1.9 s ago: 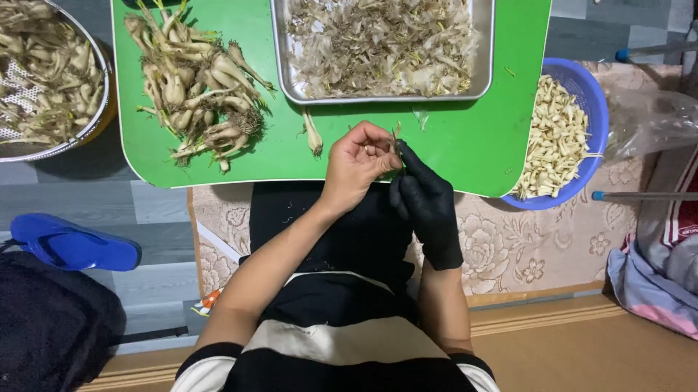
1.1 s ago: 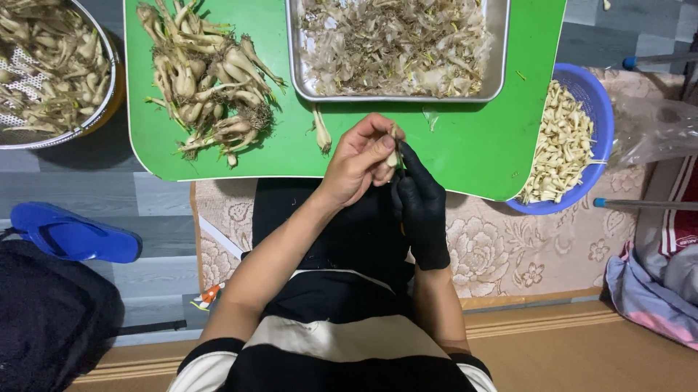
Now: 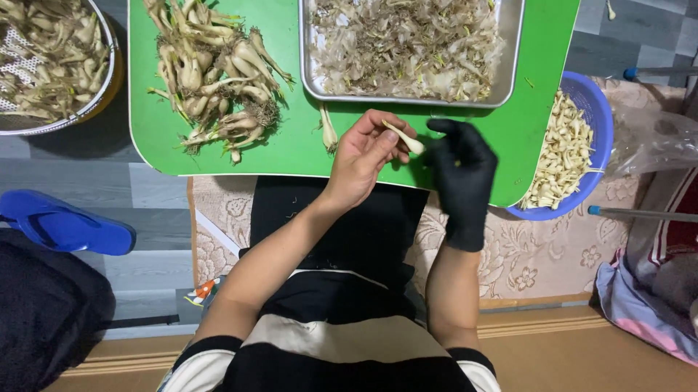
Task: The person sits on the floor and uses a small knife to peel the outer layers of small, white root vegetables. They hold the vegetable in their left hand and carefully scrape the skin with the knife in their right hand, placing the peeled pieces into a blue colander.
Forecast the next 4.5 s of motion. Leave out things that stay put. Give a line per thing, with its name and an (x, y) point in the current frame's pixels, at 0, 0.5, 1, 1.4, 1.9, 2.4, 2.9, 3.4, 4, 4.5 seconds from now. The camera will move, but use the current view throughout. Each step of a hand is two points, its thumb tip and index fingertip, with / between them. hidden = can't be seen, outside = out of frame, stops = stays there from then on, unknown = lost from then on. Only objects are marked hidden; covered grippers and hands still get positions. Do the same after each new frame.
small knife with yellow handle: hidden (440, 166) (478, 165) (471, 168) (453, 170) (412, 190) (425, 184) (438, 171) (425, 174) (437, 167)
slender white bulb: (407, 139) (424, 151) (433, 158) (424, 159) (413, 166) (408, 161) (410, 162) (409, 164) (413, 157) (413, 165)
left hand: (394, 132)/(400, 123) (427, 162)/(428, 143) (420, 162)/(426, 151) (415, 160)/(424, 149) (413, 166)/(419, 143) (405, 158)/(414, 140) (407, 157)/(418, 141) (407, 159)/(420, 143) (406, 159)/(417, 140) (413, 168)/(418, 151)
right hand: (431, 142)/(436, 129) (435, 152)/(417, 184) (431, 172)/(441, 172) (431, 166)/(440, 170) (425, 169)/(421, 181) (415, 201)/(420, 170) (426, 190)/(430, 163) (441, 183)/(444, 154) (429, 185)/(439, 144) (442, 178)/(437, 150)

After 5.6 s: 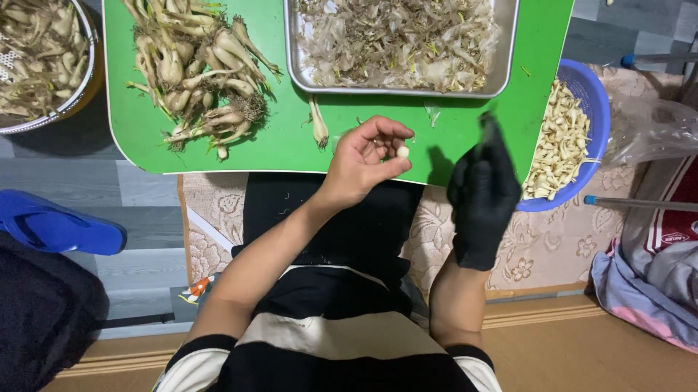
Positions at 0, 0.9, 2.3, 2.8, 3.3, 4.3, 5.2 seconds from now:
small knife with yellow handle: (483, 147) (419, 159) (415, 158) (411, 148) (464, 100) (531, 175) (398, 179)
slender white bulb: (402, 154) (400, 133) (387, 152) (388, 153) (393, 149) (633, 148) hidden
plump white bulb with papery skin: (318, 125) (318, 125) (318, 125) (318, 125) (318, 125) (318, 125) (389, 149)
left hand: (412, 166)/(410, 135) (394, 135)/(404, 125) (408, 147)/(409, 143) (409, 150)/(411, 145) (409, 148)/(411, 139) (383, 157)/(373, 148) (395, 152)/(390, 122)
right hand: (486, 156)/(493, 121) (429, 174)/(435, 133) (421, 167)/(422, 142) (415, 162)/(421, 152) (467, 112)/(484, 91) (587, 159)/(571, 144) (404, 195)/(402, 154)

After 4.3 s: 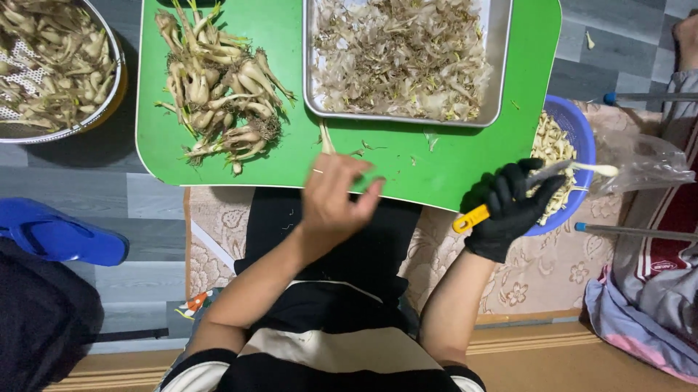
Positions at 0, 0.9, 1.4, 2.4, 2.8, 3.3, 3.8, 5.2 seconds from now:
small knife with yellow handle: (513, 193) (394, 197) (438, 171) (400, 185) (466, 129) (431, 189) (495, 176) (403, 187)
plump white bulb with papery skin: (327, 144) (386, 168) (377, 172) (373, 174) (371, 172) (388, 162) (395, 166) (375, 159)
small thin white bulb: hidden hidden hidden hidden hidden (396, 165) (436, 164) (432, 151)
left hand: (380, 175)/(371, 166) (391, 170)/(386, 145) (375, 163)/(375, 143) (376, 170)/(366, 146) (367, 161)/(371, 142) (398, 174)/(392, 141) (393, 174)/(395, 144) (385, 161)/(389, 146)
right hand: (561, 178)/(545, 165) (399, 212)/(397, 174) (446, 174)/(447, 142) (408, 188)/(401, 157) (467, 136)/(477, 99) (403, 189)/(408, 189) (462, 169)/(472, 181) (404, 198)/(406, 167)

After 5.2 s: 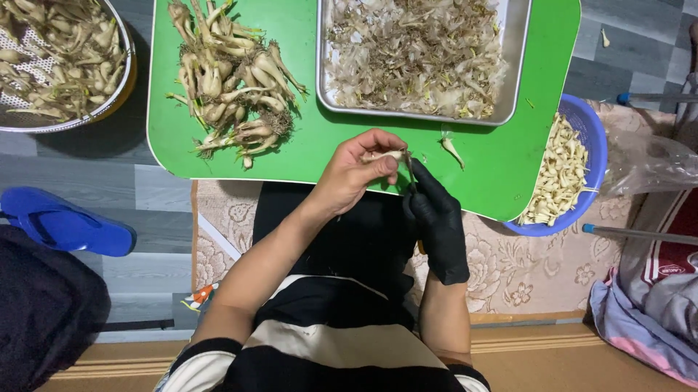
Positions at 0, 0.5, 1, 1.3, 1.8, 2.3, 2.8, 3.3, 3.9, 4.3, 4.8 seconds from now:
small knife with yellow handle: (413, 185) (472, 156) (393, 184) (400, 189) (402, 193) (415, 197) (432, 191) (429, 190) (413, 181) (415, 180) (418, 176)
plump white bulb with papery skin: (388, 156) (387, 144) (385, 149) (397, 151) (398, 153) (398, 152) (402, 152) (391, 152) (390, 160) stops
left hand: (398, 159)/(402, 143) (381, 142)/(389, 139) (379, 136)/(395, 121) (388, 149)/(398, 133) (390, 152)/(395, 137) (391, 155)/(388, 140) (397, 160)/(403, 146) (397, 160)/(398, 146) (404, 169)/(403, 150) (403, 173)/(401, 156) (406, 173)/(406, 162)
right hand: (413, 196)/(416, 165) (473, 158)/(470, 124) (399, 192)/(400, 154) (405, 191)/(407, 152) (405, 192)/(403, 159) (418, 201)/(416, 160) (445, 176)/(437, 203) (446, 164)/(437, 189) (417, 192)/(420, 156) (417, 193)/(420, 171) (424, 185)/(433, 181)

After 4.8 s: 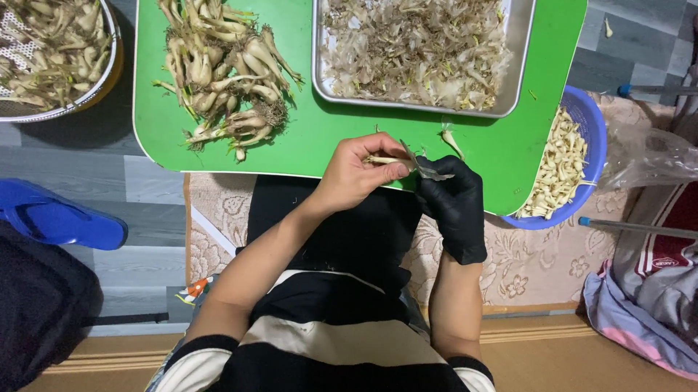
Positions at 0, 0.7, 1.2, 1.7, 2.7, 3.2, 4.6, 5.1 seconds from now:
small knife with yellow handle: (419, 171) (480, 91) (476, 108) (407, 161) (407, 147) (402, 156) (456, 71) (425, 39)
plump white bulb with papery skin: (390, 160) (386, 141) (387, 136) (380, 134) (386, 142) (382, 139) hidden (369, 77)
left hand: (408, 169)/(408, 157) (398, 145)/(395, 134) (393, 136)/(397, 126) (391, 141)/(381, 122) (400, 148)/(384, 134) (396, 147)/(382, 127) (449, 35)/(454, 61) (380, 79)/(370, 64)
right hand: (425, 181)/(435, 176) (479, 96)/(472, 77) (484, 113)/(496, 75) (408, 174)/(416, 131) (411, 155)/(413, 147) (405, 170)/(410, 134) (465, 68)/(469, 53) (424, 71)/(416, 39)

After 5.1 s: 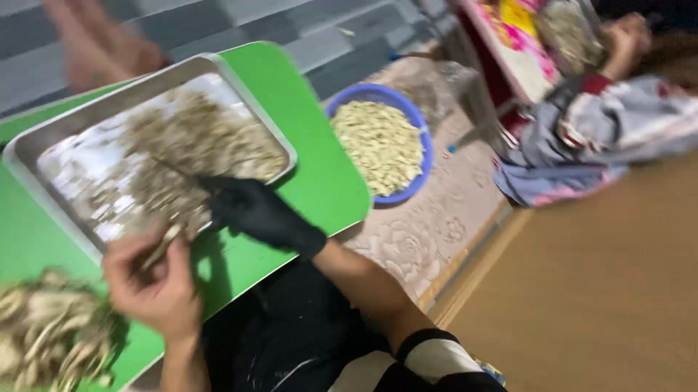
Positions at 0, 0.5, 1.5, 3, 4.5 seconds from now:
small knife with yellow handle: (201, 183) (259, 207) (299, 252) (273, 256) (305, 210)
plump white bulb with papery skin: (161, 246) (230, 221) (247, 234) (245, 265) hidden
left hand: (177, 237)/(150, 242) (243, 212)/(221, 214) (264, 238)/(246, 230) (252, 261)/(249, 258) (269, 264)/(266, 260)
right hand: (213, 205)/(198, 184) (254, 215)/(249, 200) (285, 258)/(270, 232) (280, 257)/(267, 236) (312, 216)/(316, 218)

